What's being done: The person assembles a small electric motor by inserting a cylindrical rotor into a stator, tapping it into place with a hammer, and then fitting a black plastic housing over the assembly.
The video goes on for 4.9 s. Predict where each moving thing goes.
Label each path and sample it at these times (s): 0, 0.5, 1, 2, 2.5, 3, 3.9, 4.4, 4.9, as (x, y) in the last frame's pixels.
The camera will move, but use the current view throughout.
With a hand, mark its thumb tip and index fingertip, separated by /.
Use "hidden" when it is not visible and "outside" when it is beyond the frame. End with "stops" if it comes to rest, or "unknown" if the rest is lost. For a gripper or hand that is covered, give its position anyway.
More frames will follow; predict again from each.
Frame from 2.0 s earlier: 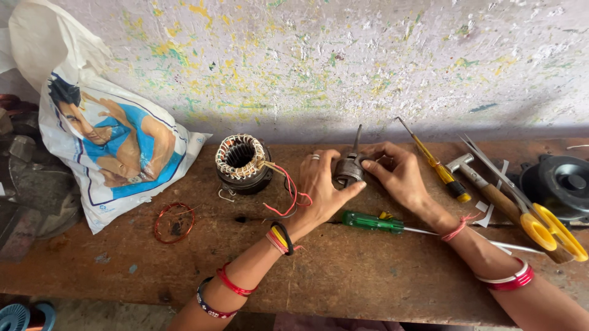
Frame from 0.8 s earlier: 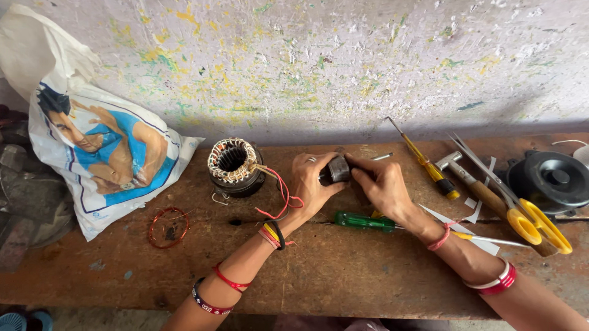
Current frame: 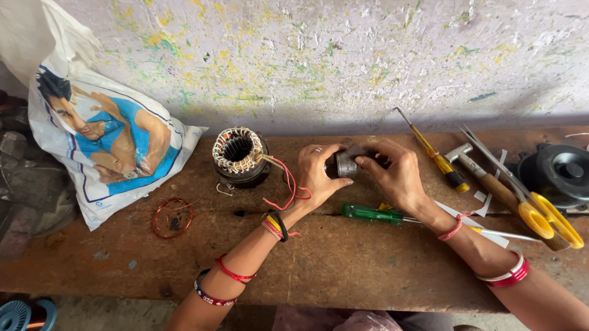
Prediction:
dark strip of sandpaper: (359, 154) (355, 170) (352, 188) (345, 172) (347, 177) (348, 167) stops
left hand: (351, 182)/(343, 149) (355, 183)/(335, 137) (342, 177)/(332, 132) (350, 176)/(338, 134) (349, 171)/(336, 134) (351, 184)/(335, 131) stops
right hand: (361, 162)/(365, 148) (355, 159)/(352, 144) (344, 171)/(342, 159) (346, 163)/(348, 150) (349, 163)/(349, 150) (347, 162)/(349, 145) (347, 158)/(347, 147) (346, 173)/(349, 150) (349, 155)/(349, 144)

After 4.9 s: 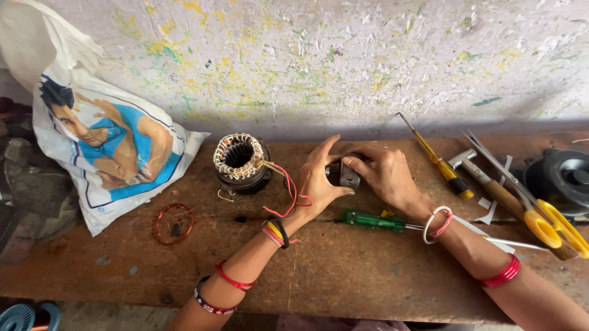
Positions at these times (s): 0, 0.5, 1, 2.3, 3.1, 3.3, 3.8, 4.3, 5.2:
metal rotor with shaft: (338, 173) (350, 173) (340, 175) (348, 182) (340, 176) (341, 174) (347, 181) (346, 173) (336, 175)
dark strip of sandpaper: (350, 174) (367, 162) (350, 174) hidden (353, 170) (352, 169) (361, 156) (371, 145) (346, 177)
left hand: (353, 191)/(337, 133) (358, 193)/(347, 143) (357, 197)/(335, 136) (355, 201)/(340, 134) (355, 199)/(339, 133) (354, 200)/(339, 134) (354, 199)/(340, 135) (353, 196)/(345, 144) (351, 195)/(340, 140)
right hand: (348, 160)/(348, 149) (366, 155)/(368, 141) (346, 179)/(347, 160) (344, 168)/(348, 157) (344, 177)/(350, 159) (340, 179)/(341, 161) (347, 169)/(349, 158) (379, 141)/(381, 132) (351, 178)/(349, 163)

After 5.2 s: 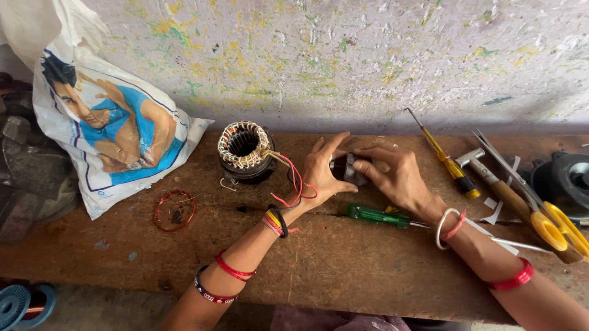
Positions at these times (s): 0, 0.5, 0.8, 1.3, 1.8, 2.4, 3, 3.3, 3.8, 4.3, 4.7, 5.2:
metal rotor with shaft: (342, 168) (338, 167) (339, 168) (341, 166) (340, 167) (346, 167) (353, 169) (353, 173) (353, 176) (352, 166) stops
dark strip of sandpaper: (354, 170) (352, 181) (357, 175) (362, 171) (361, 175) (371, 176) (419, 179) (415, 203) stops
left hand: (357, 189)/(349, 132) (343, 181)/(345, 130) (347, 182)/(345, 128) (352, 187)/(345, 127) (352, 184)/(347, 125) (356, 188)/(347, 129) (345, 156)/(345, 153) (350, 156)/(341, 145) (366, 196)/(352, 148) (340, 154)/(341, 142) (365, 193)/(355, 154) (362, 188)/(352, 140)
right hand: (358, 171)/(357, 156) (354, 178)/(350, 163) (354, 177)/(351, 166) (357, 164)/(357, 157) (356, 181)/(354, 169) (361, 162)/(360, 147) (406, 150)/(414, 148) (412, 132)/(401, 126) (408, 135)/(400, 136) (362, 190)/(358, 152) (378, 179)/(375, 165) (378, 177)/(375, 163)

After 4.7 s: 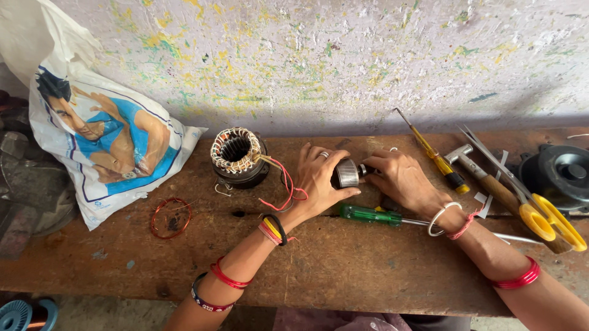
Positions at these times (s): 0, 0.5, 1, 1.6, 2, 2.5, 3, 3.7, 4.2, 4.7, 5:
metal rotor with shaft: (346, 174) (345, 172) (343, 165) (350, 169) (355, 160) (371, 150) (367, 150) (373, 144) (390, 135) (402, 102) (343, 132)
wound stator in black casing with red leads: (238, 157) (238, 157) (238, 157) (238, 157) (238, 157) (238, 157) (237, 158) (285, 158) (322, 161) (338, 162) (338, 166)
left hand: (357, 194)/(346, 156) (353, 189)/(342, 141) (358, 181)/(330, 136) (346, 166)/(336, 151) (337, 159)/(332, 143) (358, 208)/(350, 179) (204, 104)/(226, 113) (255, 118)/(270, 123) (301, 143)/(303, 127) (341, 200)/(324, 125) (341, 199)/(325, 127)
right hand: (369, 179)/(366, 165) (369, 177)/(365, 163) (370, 171)/(373, 132) (354, 198)/(348, 148) (356, 181)/(358, 145) (368, 162)/(379, 141) (363, 164)/(375, 142) (369, 154)/(377, 142) (387, 137)/(391, 131) (397, 122)/(407, 81) (342, 153)/(340, 115)

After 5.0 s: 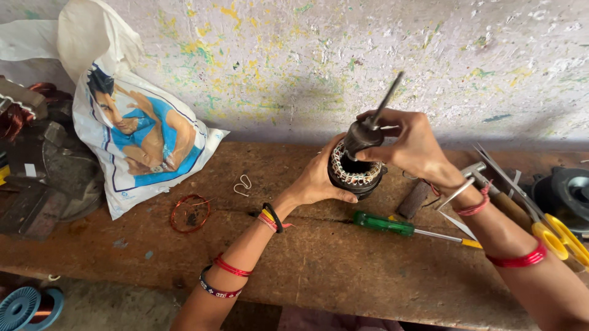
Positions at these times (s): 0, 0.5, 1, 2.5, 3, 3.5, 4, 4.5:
metal rotor with shaft: (363, 138) (354, 152) (357, 154) stops
left hand: (356, 202)/(344, 133) (355, 197)/(347, 138) (358, 136)/(357, 125) (358, 132)/(354, 121) (346, 167)/(350, 154) (338, 151)/(338, 148) (354, 166)/(341, 120) (328, 120)/(327, 120)
right hand: (361, 158)/(361, 121) (356, 171)/(357, 141) (356, 174)/(360, 136) (361, 152)/(358, 146) (362, 153)/(359, 148) (362, 152)/(357, 147) (362, 152)/(356, 146) (361, 148)/(355, 140)

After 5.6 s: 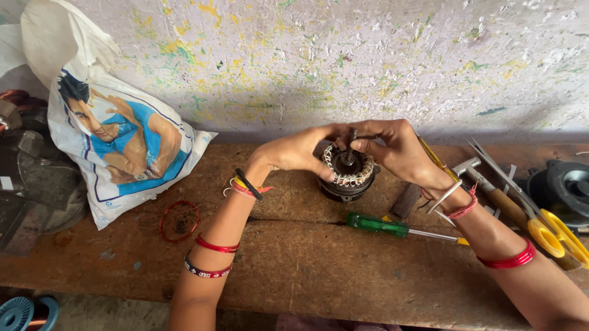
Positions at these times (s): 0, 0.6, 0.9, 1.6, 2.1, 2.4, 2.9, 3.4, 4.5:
left hand: (332, 179)/(354, 130) (348, 202)/(338, 138) (348, 200)/(338, 138) (349, 203)/(336, 137) (309, 157)/(314, 123) (303, 140)/(305, 148) (356, 204)/(324, 130) (359, 203)/(332, 142) (359, 204)/(332, 140)
right hand: (354, 148)/(345, 136) (352, 153)/(341, 136) (345, 148)/(349, 137) (348, 155)/(349, 140) (381, 140)/(376, 118) (375, 141)/(372, 130) (339, 150)/(342, 137) (359, 164)/(363, 158) (377, 156)/(369, 152)

